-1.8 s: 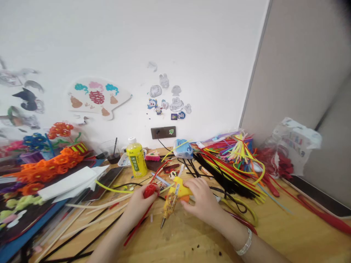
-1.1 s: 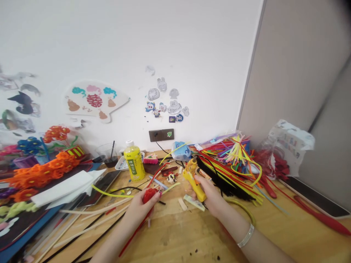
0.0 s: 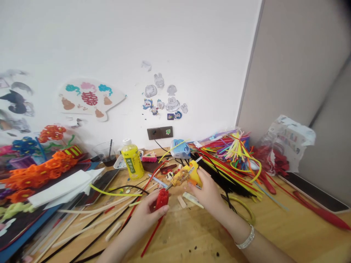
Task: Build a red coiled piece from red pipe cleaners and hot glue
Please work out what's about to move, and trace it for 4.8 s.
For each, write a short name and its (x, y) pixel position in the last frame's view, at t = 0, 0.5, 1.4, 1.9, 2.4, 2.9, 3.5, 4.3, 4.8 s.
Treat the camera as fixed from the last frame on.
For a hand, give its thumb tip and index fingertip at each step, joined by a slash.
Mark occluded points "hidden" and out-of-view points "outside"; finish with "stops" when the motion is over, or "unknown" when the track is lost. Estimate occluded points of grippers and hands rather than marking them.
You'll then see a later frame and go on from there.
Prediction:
right hand: (191, 182)/(190, 173) (193, 182)/(190, 177) (189, 183)/(192, 178) (192, 181)/(190, 176) (193, 180)/(191, 178) (193, 180)/(192, 180) (192, 180)/(192, 180) (197, 179)/(194, 178) (195, 178)/(199, 172)

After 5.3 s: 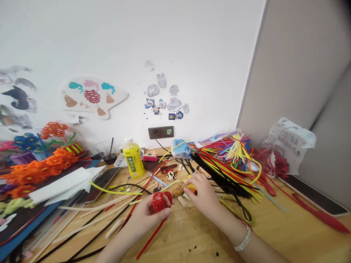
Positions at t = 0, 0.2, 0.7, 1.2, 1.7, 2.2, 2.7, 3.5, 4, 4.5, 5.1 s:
red coiled pipe cleaner tube: (159, 202) (162, 205) (161, 201) (164, 201) (167, 206) (165, 205) (165, 204) (173, 212) (177, 221) (178, 222) (176, 228)
red pipe cleaner with spiral end: (153, 235) (171, 199) (180, 189) (189, 181) (178, 192) (174, 194) (173, 180) (179, 179) (182, 182) (182, 183) (182, 186)
left hand: (173, 210)/(169, 208) (177, 214)/(173, 213) (172, 204)/(170, 204) (170, 204)/(171, 200) (174, 209)/(174, 203) (173, 207)/(172, 201) (172, 206)/(174, 202) (179, 216)/(180, 215) (183, 223)/(187, 226) (183, 224)/(186, 229) (182, 227)/(189, 227)
right hand: (186, 189)/(185, 188) (175, 200)/(171, 198) (182, 188)/(184, 190) (196, 181)/(192, 182) (186, 198)/(180, 200) (182, 205)/(175, 203) (173, 216)/(168, 188) (177, 222)/(173, 183) (180, 224)/(171, 184) (178, 227)/(169, 186) (176, 226)/(162, 205)

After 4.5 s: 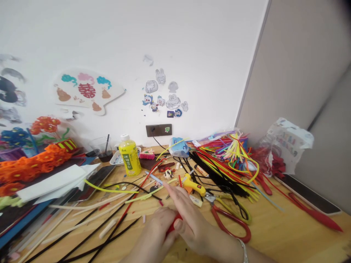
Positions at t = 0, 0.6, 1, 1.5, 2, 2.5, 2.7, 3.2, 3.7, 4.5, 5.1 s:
red coiled pipe cleaner tube: (174, 222) (173, 228) (172, 230) (182, 232) (182, 234) (183, 227) (179, 227) (181, 227) (165, 207) (167, 208) (166, 211)
red pipe cleaner with spiral end: (180, 182) (180, 185) (180, 186) (183, 185) (187, 203) (192, 225) (188, 220) (179, 209) (170, 199) (173, 201) (172, 206)
left hand: (179, 223)/(182, 229) (178, 227)/(186, 226) (178, 227)/(185, 229) (188, 241)/(189, 232) (189, 242)/(189, 233) (187, 233)/(188, 232) (184, 231)/(187, 229) (186, 232)/(188, 233) (171, 208)/(173, 205) (171, 210)/(174, 205) (172, 213)/(175, 211)
right hand: (175, 228)/(166, 186) (172, 227)/(159, 204) (173, 224)/(157, 210) (184, 198)/(167, 206) (182, 198)/(165, 212) (188, 187)/(170, 200) (181, 197)/(165, 205) (182, 196)/(165, 204) (176, 211)/(166, 199) (175, 215)/(167, 194) (179, 221)/(165, 199)

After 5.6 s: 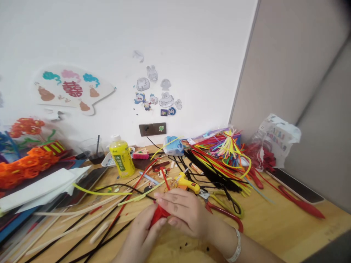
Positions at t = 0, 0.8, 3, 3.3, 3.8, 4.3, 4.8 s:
red coiled pipe cleaner tube: (159, 214) (159, 209) (156, 215) (158, 209) stops
red pipe cleaner with spiral end: (164, 209) (164, 203) (160, 207) (162, 204) (164, 201) stops
left hand: (165, 214)/(167, 214) (164, 210)/(165, 206) (154, 206)/(160, 202) (160, 213)/(161, 197) (161, 211)/(164, 205) (160, 212)/(162, 201) (159, 208)/(159, 204)
right hand: (170, 223)/(156, 202) (169, 210)/(158, 199) (166, 215)/(162, 206) (166, 215)/(157, 199) (166, 210)/(157, 197) (169, 209)/(157, 196) (166, 205)/(159, 197)

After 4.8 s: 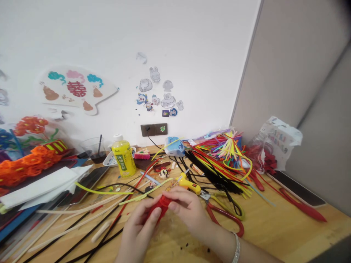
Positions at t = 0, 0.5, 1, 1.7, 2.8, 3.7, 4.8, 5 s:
red coiled pipe cleaner tube: (160, 207) (159, 213) (158, 220) (158, 223) (154, 231) (158, 207) (157, 211) (157, 211)
red pipe cleaner with spiral end: (165, 201) (164, 205) (162, 203) hidden (161, 209) (166, 195) (160, 205) (159, 205)
left hand: (160, 208)/(160, 204) (167, 213)/(163, 205) (163, 204)/(165, 210) (161, 202)/(161, 212) (163, 205)/(168, 210) (164, 207)/(162, 194) (160, 206)/(159, 206) (160, 207)/(158, 201)
right hand: (168, 205)/(160, 197) (169, 208)/(161, 200) (169, 213)/(161, 208) (163, 213)/(158, 212) (162, 220)/(164, 224) (167, 204)/(166, 193) (158, 215)/(159, 196) (159, 216)/(159, 199)

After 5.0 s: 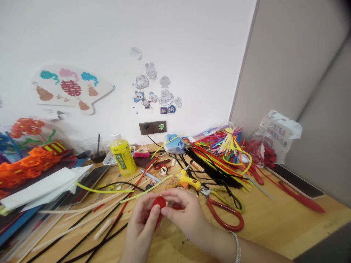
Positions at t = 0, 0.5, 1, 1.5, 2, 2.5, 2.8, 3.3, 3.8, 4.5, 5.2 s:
red coiled pipe cleaner tube: (157, 208) (155, 211) (155, 212) (161, 202) (160, 208) (161, 202) (161, 208) (161, 207) (161, 206) (167, 206) (162, 218)
red pipe cleaner with spiral end: (159, 202) (158, 206) (160, 206) (165, 193) (162, 193) (166, 191) (165, 191) (164, 191) (163, 190) (167, 190) (166, 196)
left hand: (160, 204)/(158, 198) (160, 208)/(157, 206) (159, 209)/(158, 209) (162, 204)/(163, 191) (161, 199)/(162, 189) (170, 204)/(168, 198) (162, 201)/(170, 212) unknown
right hand: (159, 212)/(159, 196) (159, 215)/(160, 205) (159, 215)/(163, 208) (166, 200)/(166, 193) (166, 199)/(162, 195) (166, 197)/(163, 193) (167, 198)/(160, 199) (167, 195)/(169, 204) (168, 193)/(170, 202) (166, 196)/(163, 197) (169, 205)/(163, 199)

